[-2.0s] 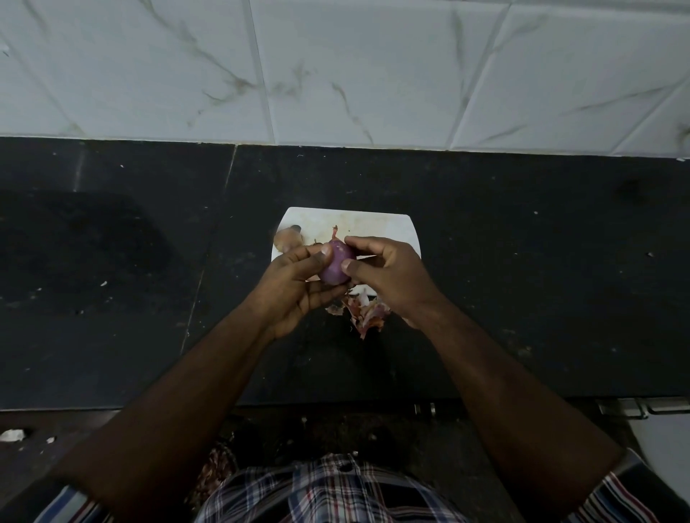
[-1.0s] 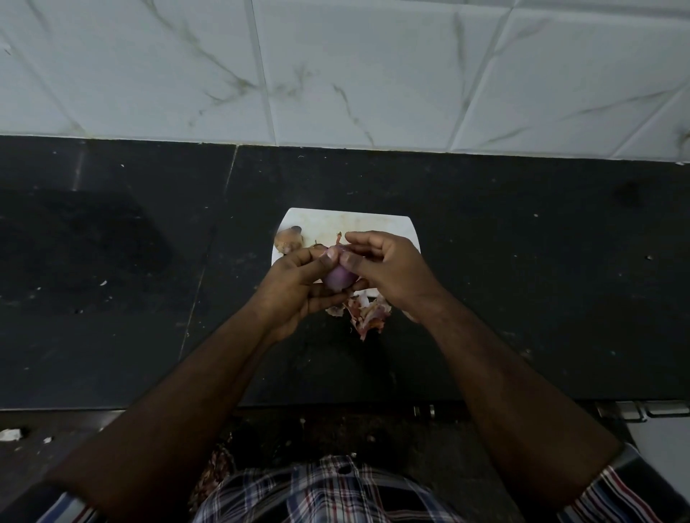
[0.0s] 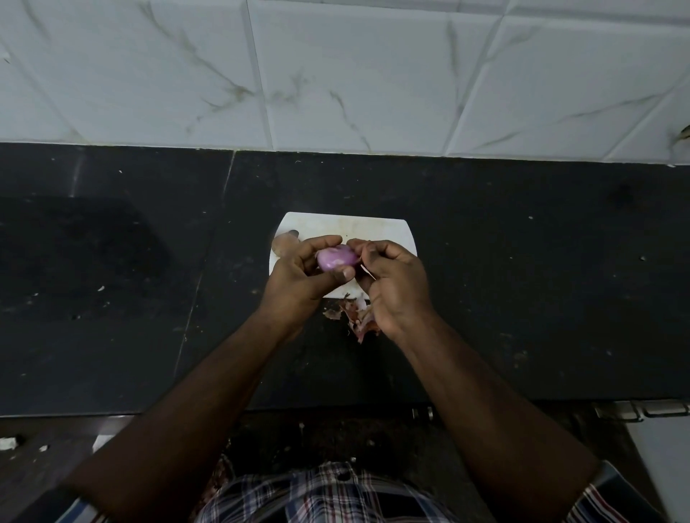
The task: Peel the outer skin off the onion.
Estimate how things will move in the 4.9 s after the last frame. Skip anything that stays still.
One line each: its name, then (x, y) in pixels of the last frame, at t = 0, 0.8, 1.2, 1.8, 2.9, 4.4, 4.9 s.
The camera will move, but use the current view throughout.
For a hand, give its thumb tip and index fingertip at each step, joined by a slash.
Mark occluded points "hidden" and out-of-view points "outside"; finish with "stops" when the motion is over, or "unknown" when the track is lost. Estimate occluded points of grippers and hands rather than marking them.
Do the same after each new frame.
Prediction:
small purple onion: (336, 260) (341, 266) (343, 272) (339, 270) (340, 269) (327, 269) (339, 253)
left hand: (352, 275)/(341, 242) (323, 260)/(330, 250) (335, 254)/(339, 250) (314, 233)/(331, 250) (343, 268)/(350, 258) (317, 248)/(342, 267) (329, 228)/(351, 243)
right hand: (362, 253)/(353, 250) (349, 267)/(352, 244) (347, 268)/(353, 248) (347, 268)/(351, 247) (365, 257)/(354, 243) (345, 280)/(337, 245) (344, 253)/(350, 244)

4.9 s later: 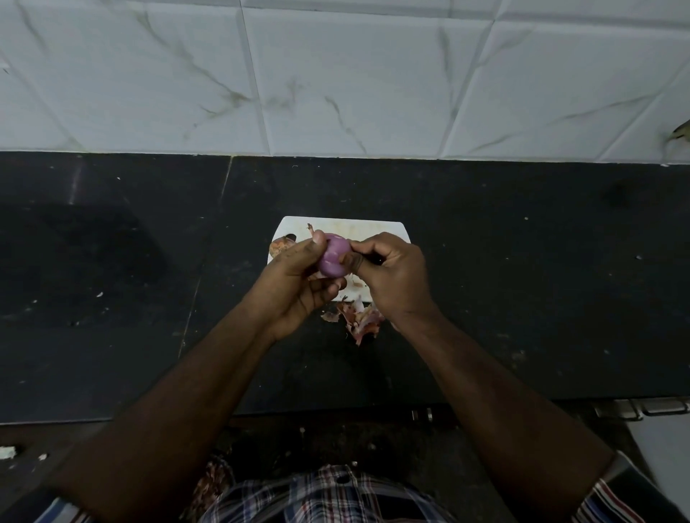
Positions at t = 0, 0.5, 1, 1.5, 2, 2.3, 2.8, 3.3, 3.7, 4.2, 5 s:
small purple onion: (334, 256) (340, 252) (339, 250) (340, 258) (336, 253) (335, 248) (329, 257) (324, 261) (320, 262) (322, 263) (323, 268)
left hand: (324, 231)/(346, 246) (326, 236)/(352, 247) (332, 244)/(349, 247) (333, 255)/(349, 246) (338, 258)/(345, 234) (340, 246)/(342, 240) (305, 233)/(331, 240) (309, 236)/(320, 241) (300, 225)/(320, 241) (302, 226)/(321, 239) (304, 234)/(318, 244)
right hand: (339, 256)/(345, 247) (345, 249)/(348, 225) (348, 237)/(348, 224) (362, 237)/(355, 230) (346, 250)/(345, 236) (346, 238)/(345, 221) (340, 260)/(336, 236) (353, 250)/(346, 245) (341, 261)/(333, 249) (372, 258)/(356, 274) (347, 259)/(336, 246)

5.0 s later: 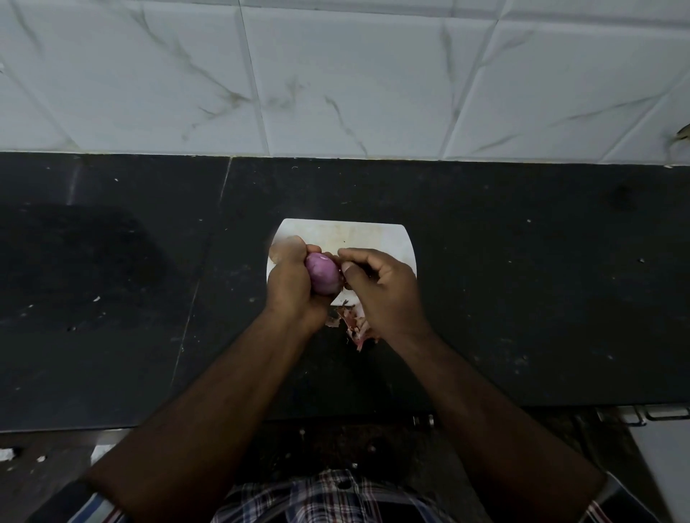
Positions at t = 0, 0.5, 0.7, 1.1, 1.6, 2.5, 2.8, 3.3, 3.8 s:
small purple onion: (323, 274) (324, 277) (318, 274) (325, 272) (326, 266) (341, 281) (342, 285) (346, 283) (322, 278)
left hand: (304, 239)/(318, 250) (310, 245)/(320, 250) (302, 243)/(316, 253) (310, 238)/(321, 249) (332, 243)/(339, 244) (349, 278)/(353, 256) (348, 281)/(357, 259) (361, 288)/(359, 259) (327, 271)/(330, 258)
right hand: (348, 265)/(337, 252) (350, 268)/(338, 262) (338, 275)/(331, 262) (349, 261)/(336, 261) (343, 267)/(345, 254) (360, 271)/(353, 269) (362, 278)/(356, 277) (360, 276)/(360, 271) (382, 283)/(366, 274)

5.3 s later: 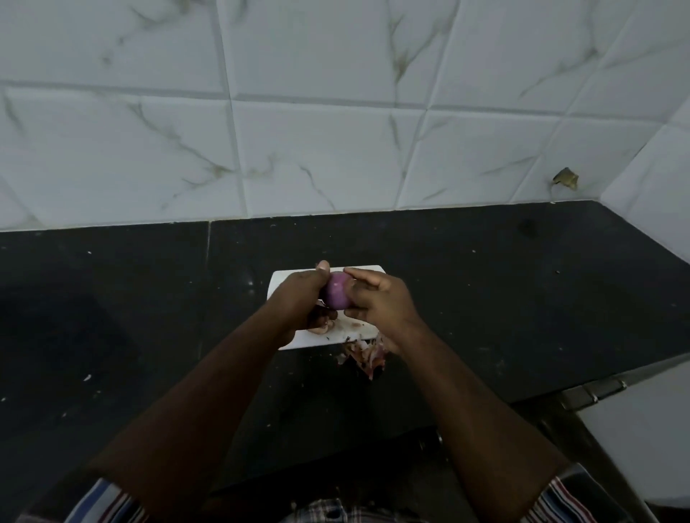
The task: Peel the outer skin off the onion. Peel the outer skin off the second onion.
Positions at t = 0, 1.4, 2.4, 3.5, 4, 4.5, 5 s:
small purple onion: (339, 290) (380, 285) (369, 276) stops
red onion with a long dry tip: (320, 321) (320, 321) (335, 313) (345, 326) (349, 321) (359, 321) (356, 328)
left hand: (328, 263)/(339, 287) (337, 279)/(335, 274) (318, 313)/(322, 313) (335, 323)/(340, 311) (340, 322)/(335, 304) (350, 326)/(346, 309) (352, 332)/(347, 311)
right hand: (346, 286)/(342, 272) (382, 276)/(378, 272) (327, 315)/(320, 306) (354, 310)/(348, 297) (366, 328)/(362, 314) (355, 302)/(352, 298) (372, 328)/(361, 323)

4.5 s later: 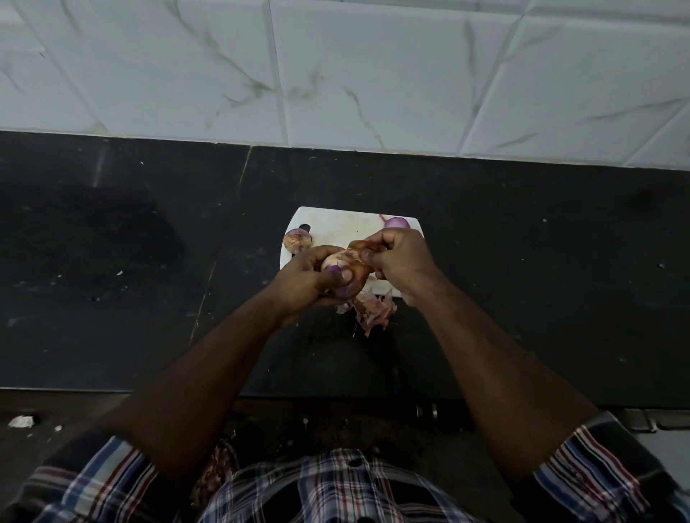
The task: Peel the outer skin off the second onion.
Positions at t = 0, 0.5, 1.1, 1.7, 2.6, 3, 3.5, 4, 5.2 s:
red onion with a long dry tip: (344, 273) (343, 281) (333, 269) (334, 269) (331, 272) (333, 272) (328, 272) (332, 276) (335, 263)
left hand: (348, 277)/(350, 258) (347, 284)/(350, 261) (333, 270)/(337, 250) (325, 258)/(343, 257) (329, 248)/(344, 267) (330, 247)/(340, 263) (331, 247)/(341, 263) (325, 241)/(348, 268) (327, 247)/(345, 245)
right hand: (362, 253)/(360, 247) (379, 285)/(368, 277) (354, 254)/(351, 248) (362, 258)/(351, 252) (356, 249)/(344, 237) (352, 253)/(346, 250) (349, 248)/(346, 242) (345, 253)/(342, 259) (335, 266)/(331, 237)

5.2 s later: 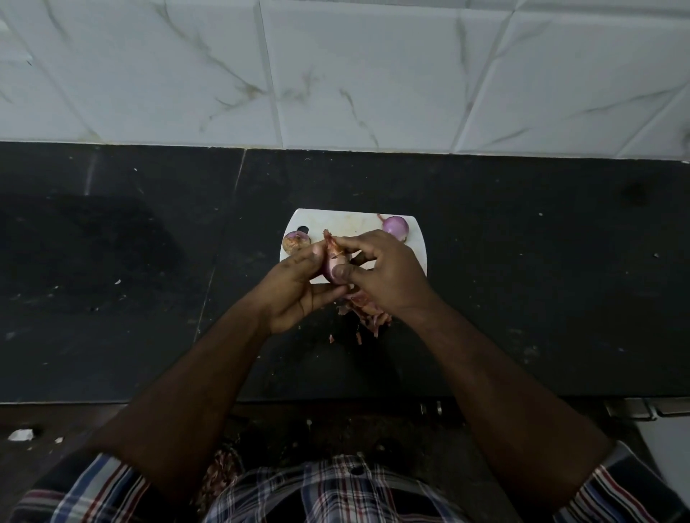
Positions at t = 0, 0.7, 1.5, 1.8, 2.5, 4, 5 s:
red onion with a long dry tip: (336, 265) (338, 269) (338, 266) (334, 259) (334, 256) (323, 256) (335, 249)
left hand: (327, 249)/(345, 246) (329, 257)/(340, 252) (335, 255)/(338, 249) (329, 247)/(338, 247) (329, 237)/(341, 249) (323, 234)/(325, 246) (341, 257)/(340, 240)
right hand: (337, 268)/(332, 239) (342, 276)/(350, 264) (354, 266)/(351, 255) (346, 293)/(345, 287) (348, 257)/(348, 239) (368, 269)/(362, 259) (355, 256)/(348, 243)

